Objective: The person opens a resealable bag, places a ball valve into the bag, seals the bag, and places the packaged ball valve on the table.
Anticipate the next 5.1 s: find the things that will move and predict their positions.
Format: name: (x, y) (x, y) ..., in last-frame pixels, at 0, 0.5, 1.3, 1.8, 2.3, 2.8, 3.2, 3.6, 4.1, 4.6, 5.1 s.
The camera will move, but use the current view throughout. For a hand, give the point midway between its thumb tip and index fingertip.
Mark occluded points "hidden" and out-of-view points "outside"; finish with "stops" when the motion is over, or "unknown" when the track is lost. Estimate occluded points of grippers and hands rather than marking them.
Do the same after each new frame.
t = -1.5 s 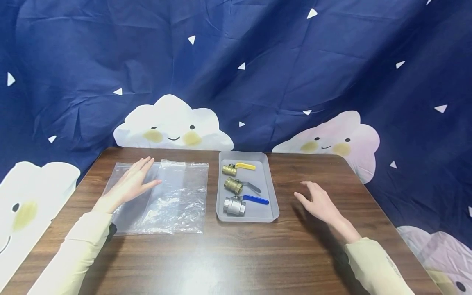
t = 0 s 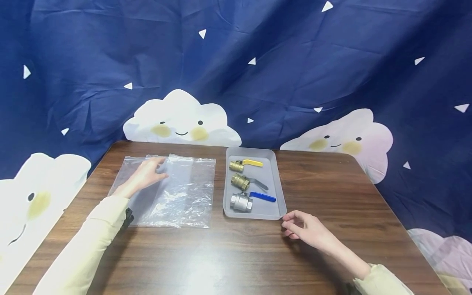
clear resealable plastic bag: (186, 190) (186, 190) (186, 190) (186, 190) (187, 192) (183, 197) (183, 199) (183, 199) (184, 203) (193, 207) (205, 209)
left hand: (172, 166) (174, 163) (173, 162) (175, 164) (171, 167) (170, 174) (171, 171) (172, 172) (174, 171) (183, 168) (192, 164)
right hand: (288, 223) (270, 234) (223, 231) (216, 226) (215, 225) (215, 225) (216, 224) (218, 222) (215, 225) (225, 232) (238, 237)

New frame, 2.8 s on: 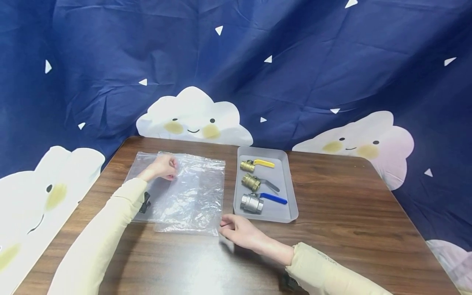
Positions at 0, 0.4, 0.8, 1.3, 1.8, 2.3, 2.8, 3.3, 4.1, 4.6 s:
clear resealable plastic bag: (194, 195) (193, 197) (194, 198) (195, 202) (204, 206) (216, 208) (227, 209) (236, 210) (236, 213) (239, 219)
left hand: (181, 172) (182, 168) (183, 169) (185, 169) (194, 166) (203, 163) (213, 160) (222, 163) (226, 170) (229, 176)
right hand: (225, 225) (226, 225) (228, 222) (225, 225) (235, 233) (248, 239) (260, 241) (270, 242) (282, 229) (289, 197)

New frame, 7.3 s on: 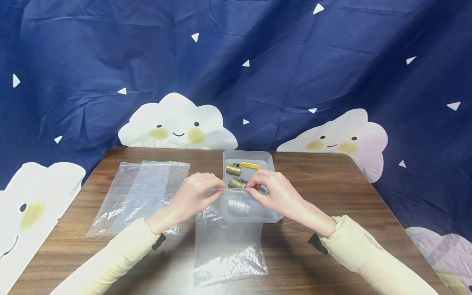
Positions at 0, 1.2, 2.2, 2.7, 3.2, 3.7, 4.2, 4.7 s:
clear resealable plastic bag: (231, 234) (230, 237) (228, 240) (224, 241) (228, 241) (229, 239) (231, 236) (230, 234)
left hand: (230, 189) (238, 192) (241, 196) (236, 194) (236, 194) (231, 192) (230, 191) (227, 190)

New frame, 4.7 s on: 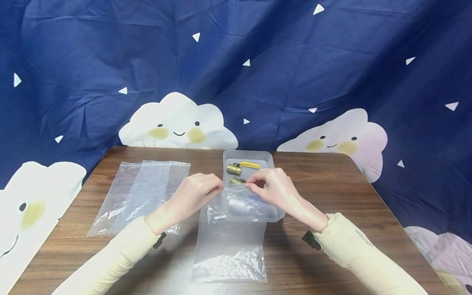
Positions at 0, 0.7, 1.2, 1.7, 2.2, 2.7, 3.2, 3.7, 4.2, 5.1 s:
clear resealable plastic bag: (231, 233) (232, 234) (234, 235) (226, 241) (230, 236) (232, 234) stops
right hand: (253, 185) (253, 188) (250, 192) (254, 198) (257, 195) (256, 194) (259, 190) (259, 191) (262, 190) (256, 192)

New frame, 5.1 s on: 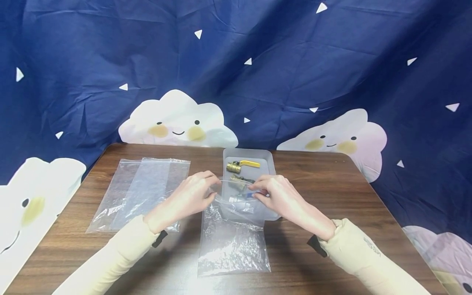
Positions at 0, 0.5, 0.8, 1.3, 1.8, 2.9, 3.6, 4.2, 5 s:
left hand: (223, 189) (225, 189) (225, 192) (229, 197) (229, 198) stops

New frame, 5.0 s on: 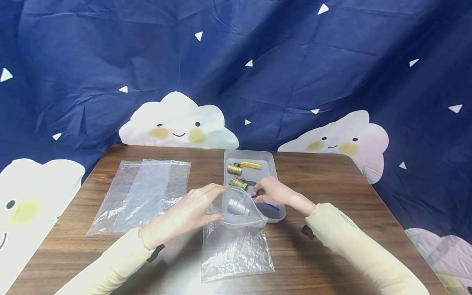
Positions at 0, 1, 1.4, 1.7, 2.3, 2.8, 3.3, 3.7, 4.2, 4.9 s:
clear resealable plastic bag: (235, 234) (235, 233) (236, 234) (236, 235) (238, 235) (237, 236) (235, 237) (233, 242) stops
silver ball valve with blue handle: (243, 205) (253, 174) (246, 183) (244, 191) (244, 205) (247, 210) (245, 219) (240, 228) (240, 228) (251, 225)
left hand: (231, 204) (231, 202) (232, 202) (232, 201) (237, 200) (239, 201) (240, 202) (236, 212) (238, 204) (237, 204)
right hand: (261, 200) (276, 173) (272, 179) (269, 186) (261, 194) (255, 199) (257, 209) (255, 217) (248, 218) (271, 232)

